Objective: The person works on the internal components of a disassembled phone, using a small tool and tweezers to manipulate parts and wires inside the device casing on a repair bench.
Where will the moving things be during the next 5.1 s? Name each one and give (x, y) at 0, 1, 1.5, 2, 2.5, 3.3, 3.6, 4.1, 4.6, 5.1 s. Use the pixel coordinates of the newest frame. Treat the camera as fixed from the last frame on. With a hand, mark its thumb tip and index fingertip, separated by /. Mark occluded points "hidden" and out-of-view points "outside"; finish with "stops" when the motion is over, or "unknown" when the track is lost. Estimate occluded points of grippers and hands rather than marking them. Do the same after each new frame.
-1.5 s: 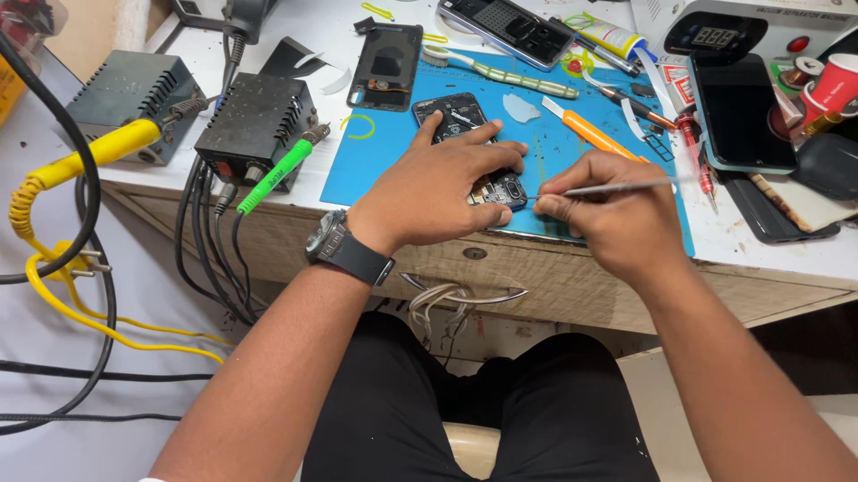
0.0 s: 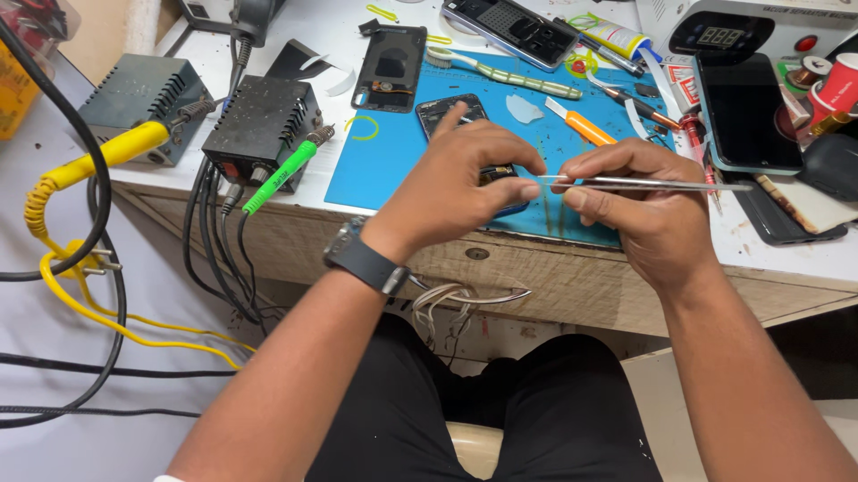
silver metal tweezers: (643, 183) (625, 177) (620, 177) (621, 179) (662, 169) (669, 162) (646, 168) (619, 190) (610, 203) (594, 230)
left hand: (534, 194)/(535, 180) (504, 180)/(517, 174) (483, 196)/(478, 186) (513, 181)/(521, 185) (522, 138)/(524, 148) (546, 103)/(527, 110) (521, 133)/(517, 104) (491, 219)/(505, 168) stops
right hand: (575, 197)/(579, 172) (566, 190)/(573, 184) (561, 188)/(564, 183) (568, 182)/(569, 180) (610, 155)/(614, 157) (648, 140)/(636, 143) (599, 162)/(603, 156) (571, 199)/(574, 191) (563, 198)/(568, 192) (548, 203)/(558, 206)

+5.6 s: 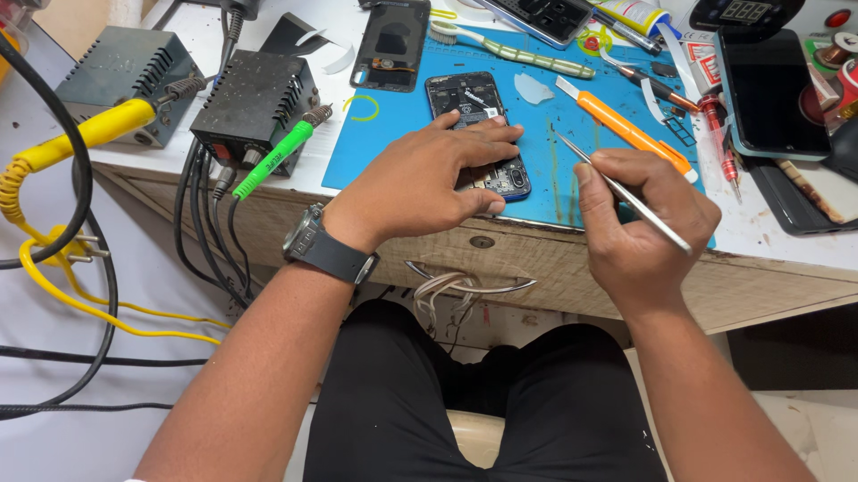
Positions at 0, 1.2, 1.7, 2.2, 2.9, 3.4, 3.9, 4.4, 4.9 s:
silver metal tweezers: (626, 195) (637, 151) (623, 169) (623, 174) (621, 171) (618, 170) (624, 170) (621, 175) (617, 173)
left hand: (500, 212)/(513, 154) (507, 172)/(500, 136) (509, 150)/(479, 90) (509, 154)/(482, 93) stops
right hand: (585, 168)/(600, 171) (577, 158)/(589, 155) (562, 174)/(576, 173) (561, 177)/(574, 176) (561, 172)/(571, 173) (559, 169)/(569, 172) (564, 171)/(574, 172) (561, 174)/(572, 175) (558, 168)/(570, 170)

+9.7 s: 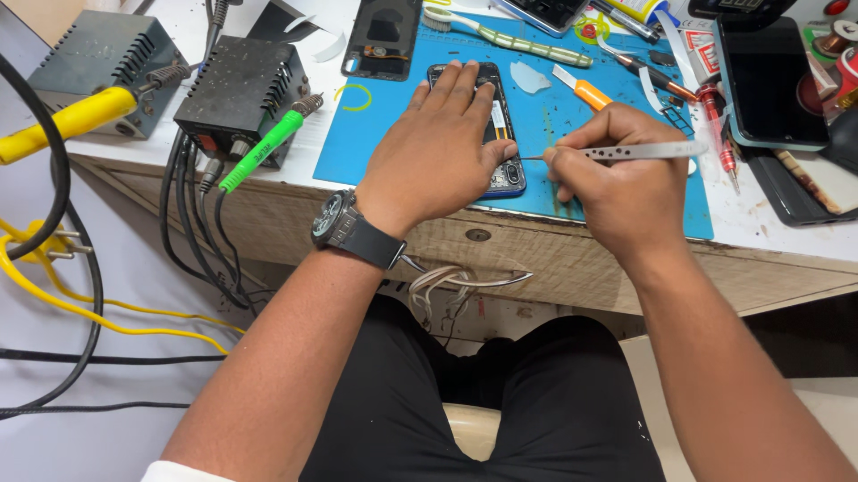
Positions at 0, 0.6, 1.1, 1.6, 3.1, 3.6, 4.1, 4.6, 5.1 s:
silver metal tweezers: (617, 153) (631, 159) (619, 159) (616, 161) (621, 155) (624, 159) (626, 163) (610, 169) (615, 159)

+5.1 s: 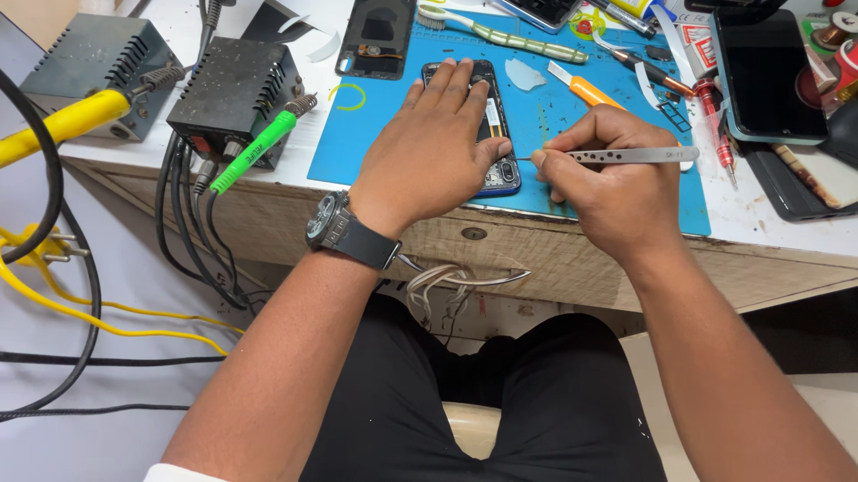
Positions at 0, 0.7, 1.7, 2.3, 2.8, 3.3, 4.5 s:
silver metal tweezers: (609, 157) (635, 154) (676, 156) (560, 444) (509, 437) hidden hidden
opened blue phone with exposed internals: (471, 129) (471, 128) (480, 156) stops
left hand: (505, 144)/(478, 81) (505, 142)/(477, 80) (541, 167)/(523, 147) (500, 361)/(508, 353) (401, 366)/(415, 363) (565, 473)/(587, 451) (560, 446)/(571, 427)
right hand: (542, 153)/(554, 157) (566, 131)/(578, 133) (623, 125)/(630, 133) (518, 419)/(519, 407) (501, 440)/(516, 458) outside outside

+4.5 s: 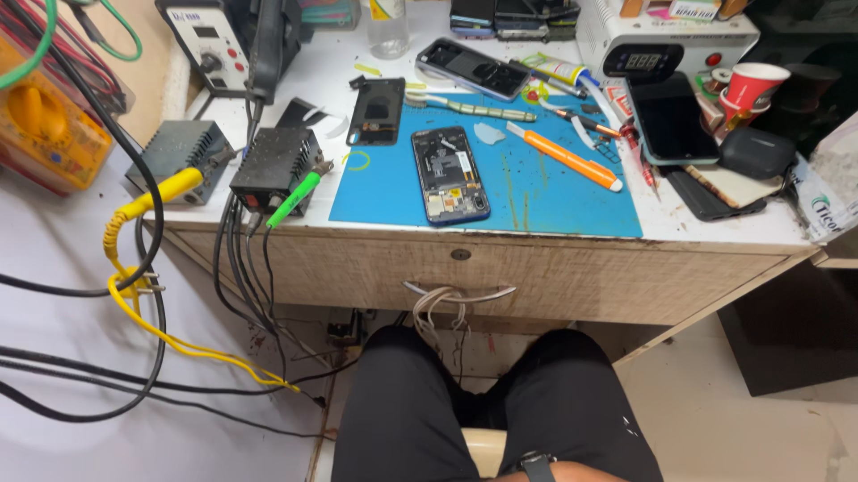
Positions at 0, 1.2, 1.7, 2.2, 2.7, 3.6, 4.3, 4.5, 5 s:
silver metal tweezers: hidden hidden (482, 371) (532, 72) (536, 89) (544, 119) (546, 160) stops
left hand: (546, 419)/(557, 406) (540, 415)/(550, 406) (540, 406)/(552, 396) (760, 442)/(800, 407) (849, 453)/outside (451, 115)/(448, 103) (454, 149)/(453, 127) stops
right hand: (431, 475)/(423, 463) (439, 470)/(423, 452) (467, 391)/(450, 364) (506, 62)/(515, 67) (499, 73)/(521, 75) (555, 79)/(504, 108) (504, 164)/(510, 164) stops

